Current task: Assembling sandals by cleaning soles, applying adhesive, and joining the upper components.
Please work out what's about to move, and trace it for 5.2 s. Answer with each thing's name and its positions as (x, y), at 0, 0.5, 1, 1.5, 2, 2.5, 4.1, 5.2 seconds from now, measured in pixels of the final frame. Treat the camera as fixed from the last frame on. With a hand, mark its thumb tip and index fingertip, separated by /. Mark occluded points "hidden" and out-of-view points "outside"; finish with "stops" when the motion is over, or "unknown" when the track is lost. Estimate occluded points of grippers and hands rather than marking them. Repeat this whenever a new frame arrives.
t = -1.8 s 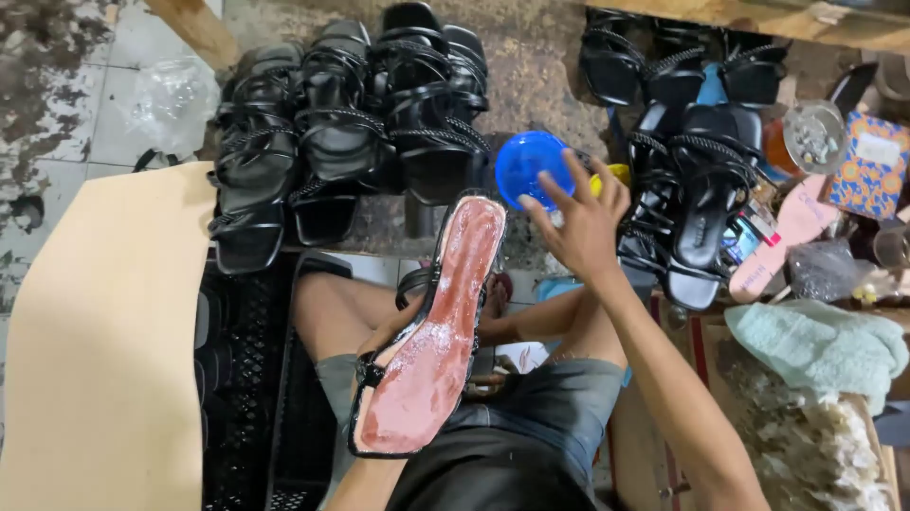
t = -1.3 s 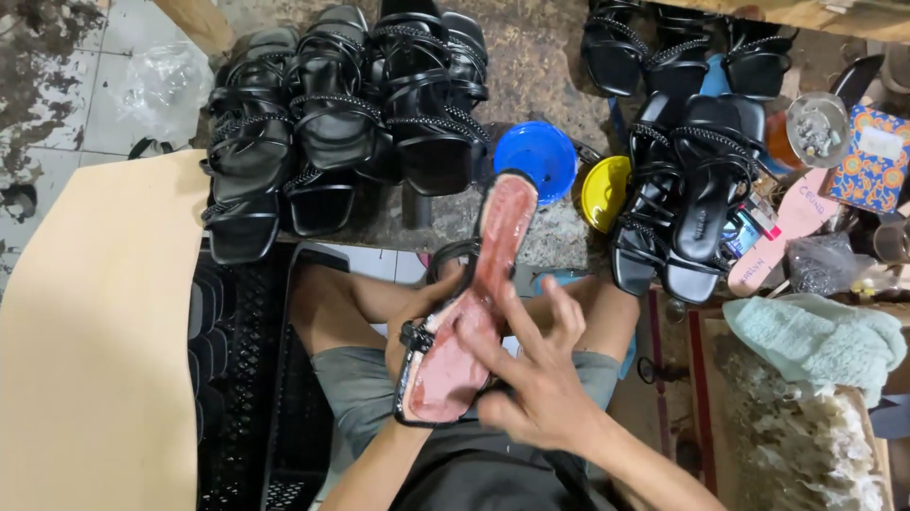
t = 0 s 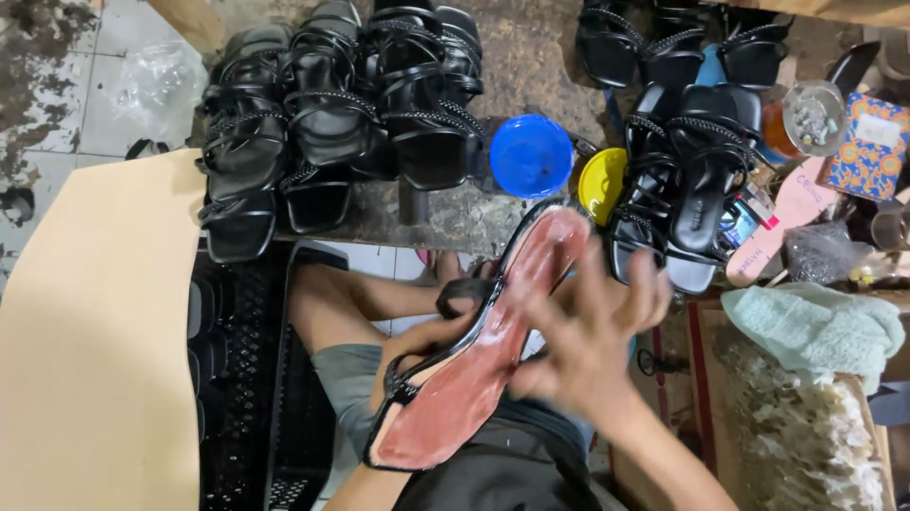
black strappy sandal with glossy reddish sole: (476, 338) (457, 370) (431, 364) (420, 298) (474, 260) (464, 225) outside hidden
left hand: (434, 350)/(468, 317) (452, 359)/(468, 357) (417, 331)/(441, 328) (320, 337)/(310, 275) (453, 380)/(456, 338) (428, 355)/(419, 286) (889, 346)/(904, 231) unknown
right hand: (511, 389)/(522, 286) (533, 344)/(544, 256) (568, 290)/(562, 250) (546, 327)/(559, 252) (475, 338)/(489, 276) (477, 378)/(469, 316) outside unknown

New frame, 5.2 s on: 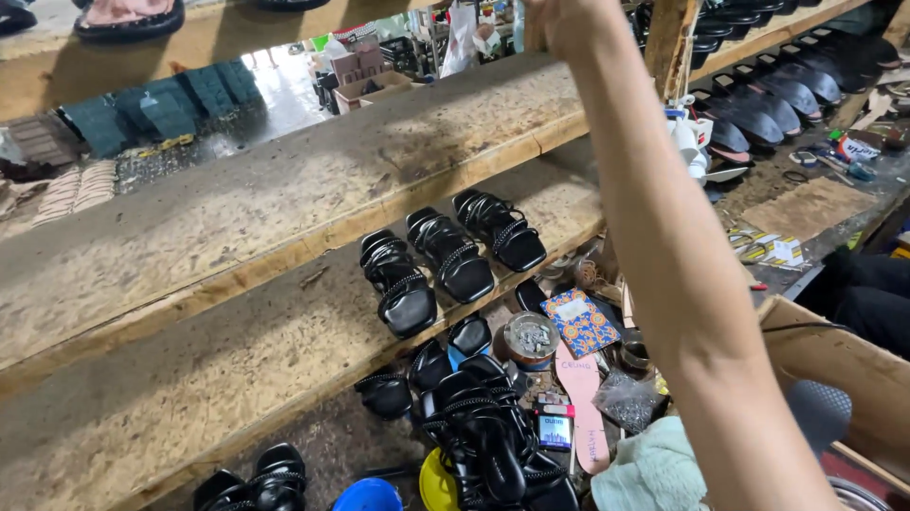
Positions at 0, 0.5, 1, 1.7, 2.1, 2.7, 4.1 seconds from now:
black strappy sandal with pale pink sole: (397, 281) (397, 281) (397, 281) (397, 281) (394, 286) outside outside

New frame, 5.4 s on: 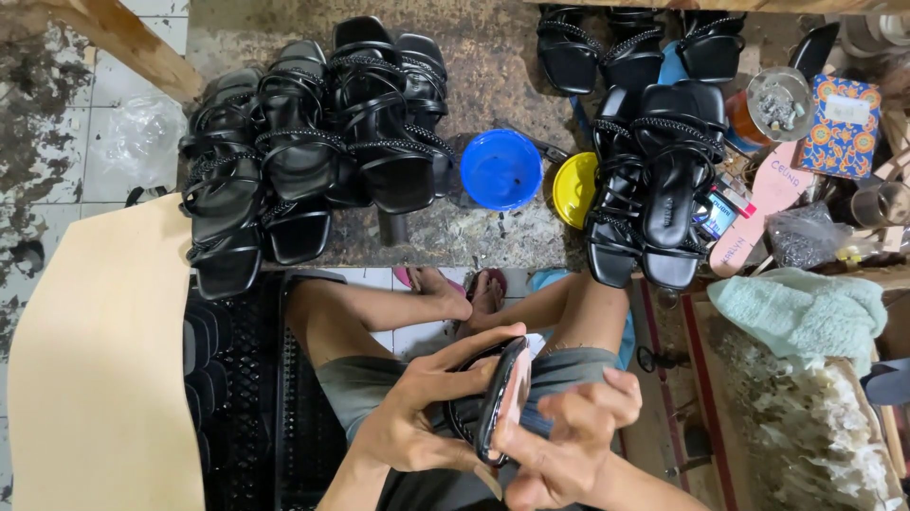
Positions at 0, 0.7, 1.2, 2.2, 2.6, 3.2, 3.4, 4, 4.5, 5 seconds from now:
black strappy sandal with pale pink sole: (495, 405) (488, 411) (495, 420) (494, 428) (492, 427) (500, 417) (496, 414) (482, 414) (473, 409) (439, 388)
left hand: (487, 466)/(496, 363) (478, 487)/(493, 364) (486, 497)/(505, 374) (484, 479)/(510, 370) (482, 470)/(506, 357) (492, 466)/(514, 356) (487, 454)/(510, 349) (482, 436)/(508, 337) (480, 426)/(507, 332) (444, 364)/(471, 299)
right hand: (521, 492)/(490, 429) (515, 498)/(492, 434) (543, 492)/(511, 414) (522, 476)/(522, 396) (532, 494)/(519, 396) (560, 479)/(526, 395) (535, 494)/(504, 425) (520, 489)/(510, 402) (524, 468)/(504, 396) (519, 353)/(512, 297)

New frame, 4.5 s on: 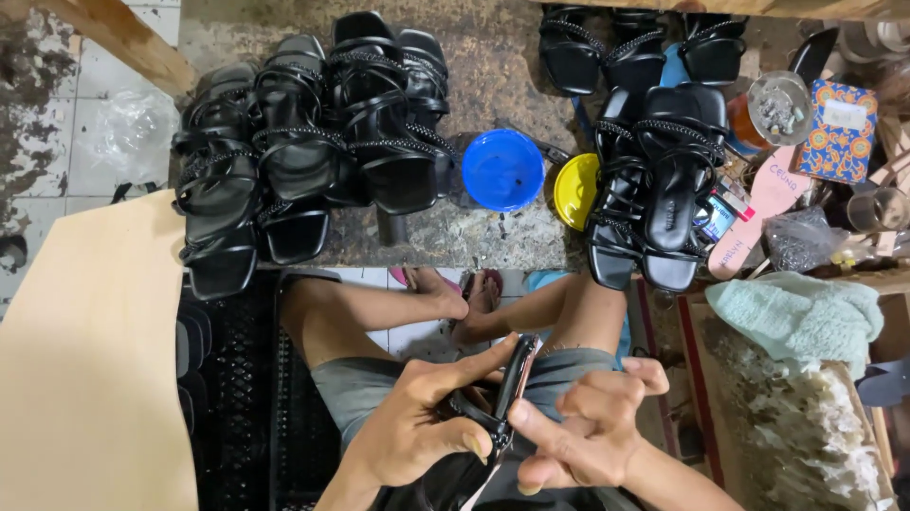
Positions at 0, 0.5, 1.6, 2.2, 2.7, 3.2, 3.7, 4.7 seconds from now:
black strappy sandal with pale pink sole: (491, 426) (457, 403) (482, 416) (484, 414) (460, 396) (503, 409) (483, 397) (481, 386)
left hand: (491, 438)/(515, 339) (452, 373)/(476, 303) (473, 397)/(512, 316) (428, 340)/(465, 330) (423, 429)/(460, 363) (455, 473)/(502, 410) (448, 432)/(486, 375) (440, 437)/(482, 372)
right hand: (535, 479)/(513, 405) (525, 359)/(519, 302) (552, 451)/(502, 393) (532, 377)/(585, 272) (526, 359)/(592, 279) (556, 452)/(539, 374) (500, 425)/(508, 376) (537, 435)/(514, 360)

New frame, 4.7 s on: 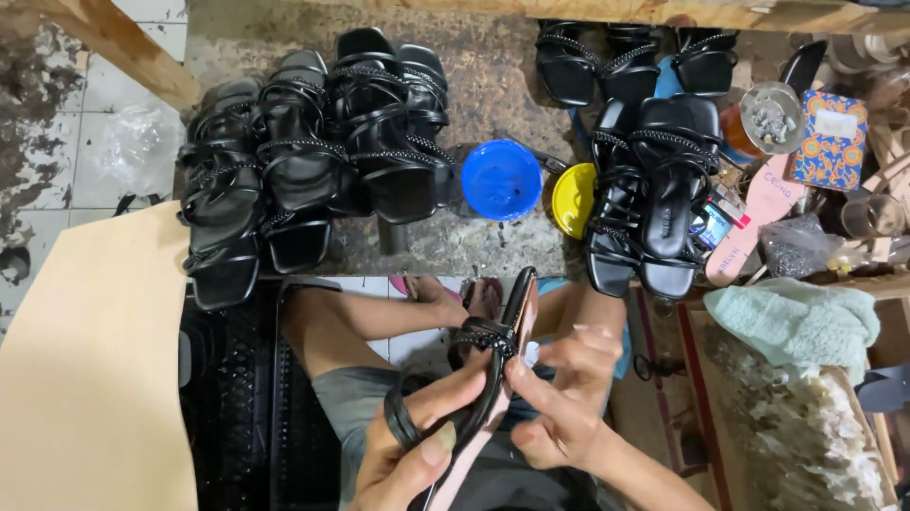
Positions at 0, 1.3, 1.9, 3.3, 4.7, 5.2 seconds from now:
black strappy sandal with pale pink sole: (481, 390) (484, 394) (476, 383) (484, 373) (491, 370) (433, 344)
left hand: (441, 439)/(481, 376) (453, 436)/(491, 373) (453, 398)/(483, 345) (438, 407)/(479, 359) (448, 407)/(490, 347) (384, 349)/(384, 283)
right hand: (536, 439)/(513, 366) (511, 498)/(491, 434) (497, 450)/(493, 377) (534, 492)/(501, 423) outside/(484, 454) (485, 214)/(499, 190)

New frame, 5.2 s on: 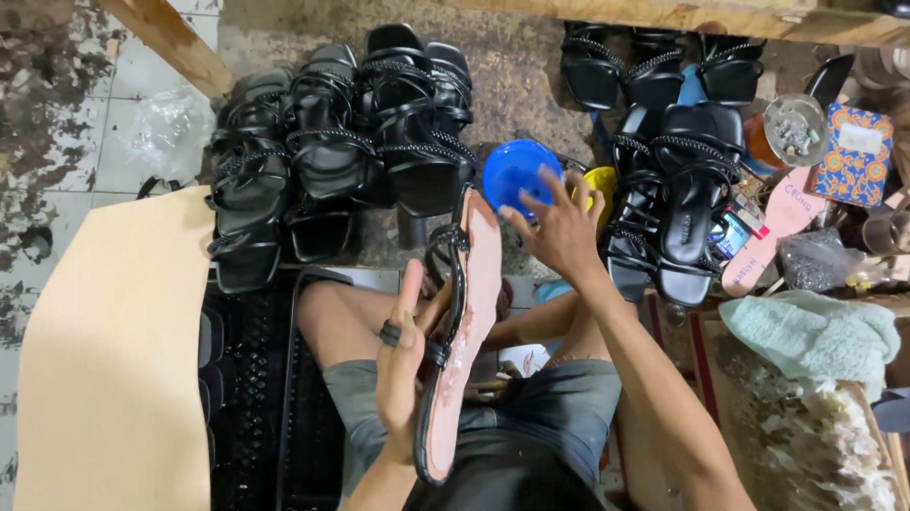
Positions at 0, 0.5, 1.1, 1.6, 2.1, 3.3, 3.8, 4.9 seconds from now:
black strappy sandal with pale pink sole: (458, 329) (467, 314) (499, 330) (518, 338) (533, 337) (459, 289) (480, 277) (515, 310)
left hand: (412, 330)/(411, 269) (423, 316)/(425, 253) (459, 358)/(452, 276) (477, 367)/(473, 282) (494, 379)/(488, 287) (410, 310)/(408, 247) (431, 298)/(426, 237) (465, 300)/(476, 247)
right hand: (508, 210)/(522, 186) (561, 358)/(529, 320) (523, 489)/(494, 431) (542, 487)/(505, 420) (553, 476)/(518, 424) (504, 217)/(512, 188) (536, 405)/(493, 359) (514, 496)/(479, 441)

